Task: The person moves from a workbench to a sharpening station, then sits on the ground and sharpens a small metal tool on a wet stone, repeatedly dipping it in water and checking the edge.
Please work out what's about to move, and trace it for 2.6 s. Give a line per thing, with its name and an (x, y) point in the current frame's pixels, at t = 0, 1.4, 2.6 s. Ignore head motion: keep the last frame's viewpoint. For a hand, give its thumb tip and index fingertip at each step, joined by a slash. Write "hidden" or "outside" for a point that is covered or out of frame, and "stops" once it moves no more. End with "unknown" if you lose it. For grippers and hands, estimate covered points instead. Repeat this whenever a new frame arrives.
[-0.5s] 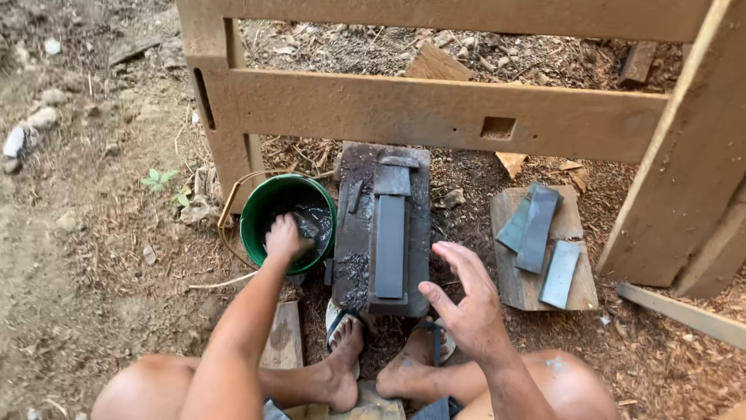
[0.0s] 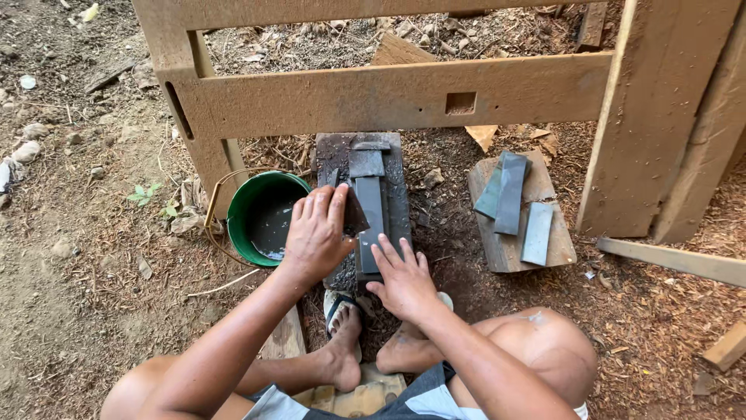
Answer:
small flat metal blade: (353, 213) (348, 251) (321, 263)
left hand: (352, 240)/(338, 186) (363, 268)/(328, 233) (307, 316)/(333, 228)
right hand: (369, 287)/(376, 245) (392, 268)/(396, 235) (338, 285)/(329, 257)

